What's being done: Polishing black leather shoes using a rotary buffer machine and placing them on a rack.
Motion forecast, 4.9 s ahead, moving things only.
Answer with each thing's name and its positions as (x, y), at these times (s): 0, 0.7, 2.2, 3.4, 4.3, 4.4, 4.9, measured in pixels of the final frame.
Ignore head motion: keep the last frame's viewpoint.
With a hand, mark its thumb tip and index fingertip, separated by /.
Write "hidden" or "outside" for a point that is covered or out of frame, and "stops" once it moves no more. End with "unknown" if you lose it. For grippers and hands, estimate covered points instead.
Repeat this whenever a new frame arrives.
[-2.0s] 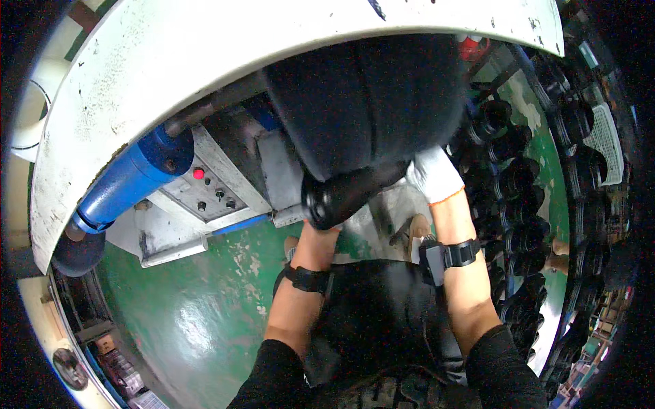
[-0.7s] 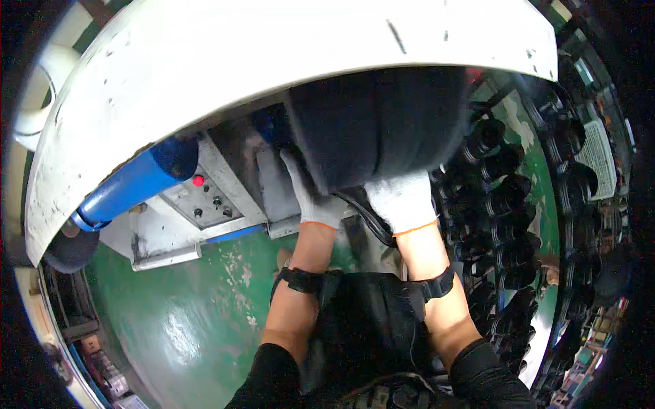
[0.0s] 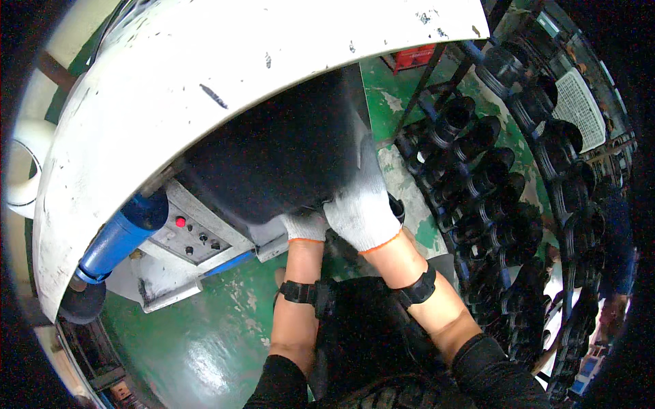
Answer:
black leather shoe: (330, 208) (369, 256) hidden hidden hidden hidden hidden
black leather shoe: hidden hidden hidden (325, 236) (318, 214) (320, 226) (308, 236)
left hand: (275, 183)/(295, 161) (299, 222)/(329, 195) (427, 273)/(449, 259) (265, 192)/(298, 171) (252, 178)/(277, 165) (252, 177)/(280, 166) (265, 187)/(295, 173)
right hand: (321, 185)/(325, 157) (327, 275)/(332, 271) unknown

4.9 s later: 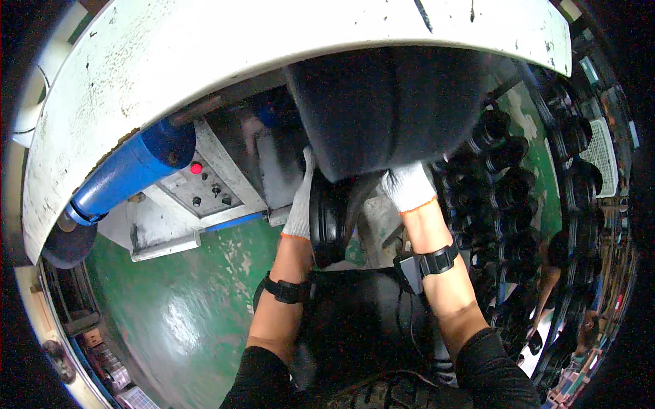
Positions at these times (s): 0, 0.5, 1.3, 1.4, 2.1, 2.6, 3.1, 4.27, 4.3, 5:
black leather shoe: (336, 213) (348, 187) (358, 196) (380, 195) (384, 198) (384, 232) (545, 360) hidden hidden hidden
black leather shoe: hidden hidden hidden hidden hidden hidden hidden (586, 177) (551, 213) (357, 212)
left hand: (308, 152)/(337, 145) (320, 151)/(336, 137) (287, 137)/(309, 119) (316, 139)/(338, 126) (321, 151)/(340, 134) (330, 175)/(375, 161) (466, 209)/(520, 193) (446, 237)/(479, 238) (439, 230)/(478, 231) (298, 162)/(348, 150)
right hand: (371, 153)/(371, 134) (396, 153)/(392, 137) (357, 144)/(357, 112) (383, 140)/(381, 111) (388, 152)/(396, 118) (410, 231)/(382, 201) (485, 370)/(485, 369) (586, 263)/(594, 267) (531, 321)/(549, 316) (388, 167)/(366, 167)

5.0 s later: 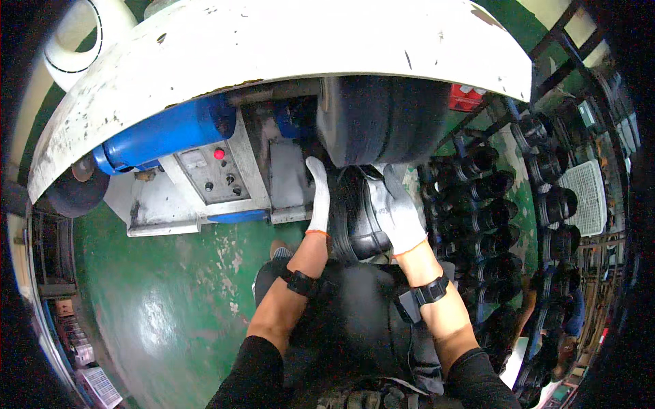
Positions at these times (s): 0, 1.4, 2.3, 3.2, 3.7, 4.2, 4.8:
black leather shoe: (356, 213) (343, 210) (375, 194) (356, 189) (390, 197) (379, 191) (434, 249)
left hand: (317, 157)/(357, 156) (318, 146)/(345, 153) (348, 163)/(352, 149) (305, 147)/(329, 131) (379, 167)/(375, 148) (338, 161)/(369, 149) (384, 172)/(462, 193)
right hand: (388, 172)/(371, 169) (377, 172)/(372, 152) (393, 178)/(393, 157) (369, 170)/(371, 145) (404, 160)/(406, 150) (380, 192)/(381, 169) (424, 343)/(427, 332)

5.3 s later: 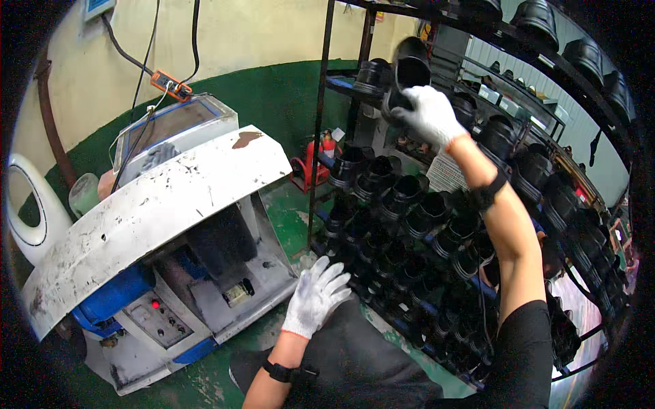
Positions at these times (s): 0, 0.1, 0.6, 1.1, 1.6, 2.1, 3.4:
black leather shoe: (409, 74) (411, 88) (417, 90) stops
black leather shoe: (372, 78) (372, 78) (375, 64) (304, 298) (262, 305) (242, 294) (240, 306)
left hand: (304, 271)/(329, 259) (299, 275)/(320, 266) (301, 289)/(318, 286) (268, 291)/(296, 272) (227, 297)/(249, 281) (202, 268)/(224, 259) (205, 272)/(224, 269)
right hand: (399, 113)/(407, 96) (398, 94)/(406, 83) (354, 92)/(366, 79) (333, 345)/(346, 335) (271, 300)/(265, 292) (249, 270)/(242, 260) (260, 269)/(251, 257)

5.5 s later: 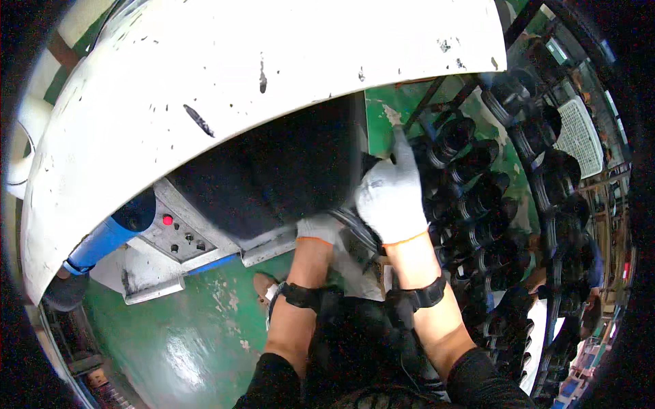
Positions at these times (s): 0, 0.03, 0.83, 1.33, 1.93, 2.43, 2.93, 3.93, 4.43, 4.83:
black leather shoe: (353, 217) (345, 221) (345, 239) (453, 282) hidden hidden hidden hidden hidden hidden
black leather shoe: (528, 103) (528, 103) (528, 103) (528, 103) (528, 103) (539, 98) (343, 261) (307, 230) (316, 231) (309, 259)
left hand: (340, 182)/(334, 165) (330, 181)/(330, 165) (297, 210)/(335, 195) (368, 226)/(411, 224) (364, 220)/(389, 217) (365, 225)/(389, 225) (305, 230)/(346, 222) (249, 176)/(274, 165) (258, 182)/(288, 174) (250, 183)/(275, 173)
right hand: (378, 173)/(374, 161) (368, 177)/(366, 170) (352, 272)/(341, 248) (440, 365)/(453, 358) unknown

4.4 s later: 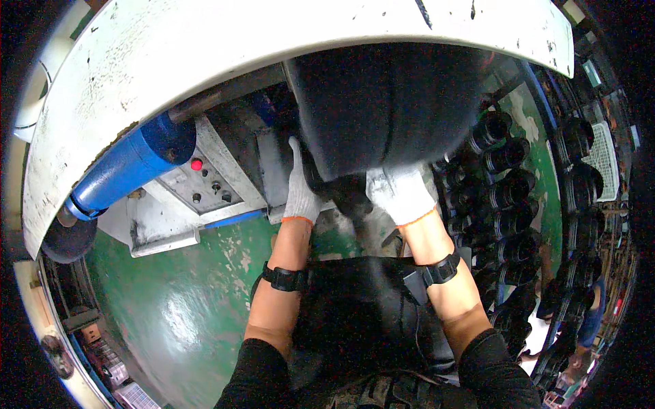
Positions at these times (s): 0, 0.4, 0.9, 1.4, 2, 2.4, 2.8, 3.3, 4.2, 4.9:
black leather shoe: (346, 192) (337, 221) (335, 200) (343, 182) (305, 171) (394, 195) (398, 189) (377, 185) (553, 144) (558, 87)
left hand: (291, 135)/(319, 132) (283, 135)/(306, 129) (319, 147)/(353, 137) (326, 151)/(331, 132) (251, 145)/(279, 121) (340, 139)/(358, 126) (345, 138)/(363, 126) (322, 155)/(351, 136) (379, 179)/(416, 184) (385, 182)/(415, 187)
right hand: (373, 170)/(371, 150) (370, 165)/(368, 142) (383, 143)/(379, 128) (386, 165)/(378, 145) (338, 159)/(337, 125) (408, 138)/(411, 117) (409, 140)/(407, 124) (384, 188)/(369, 166) (564, 144)/(564, 123) (558, 129)/(568, 138)

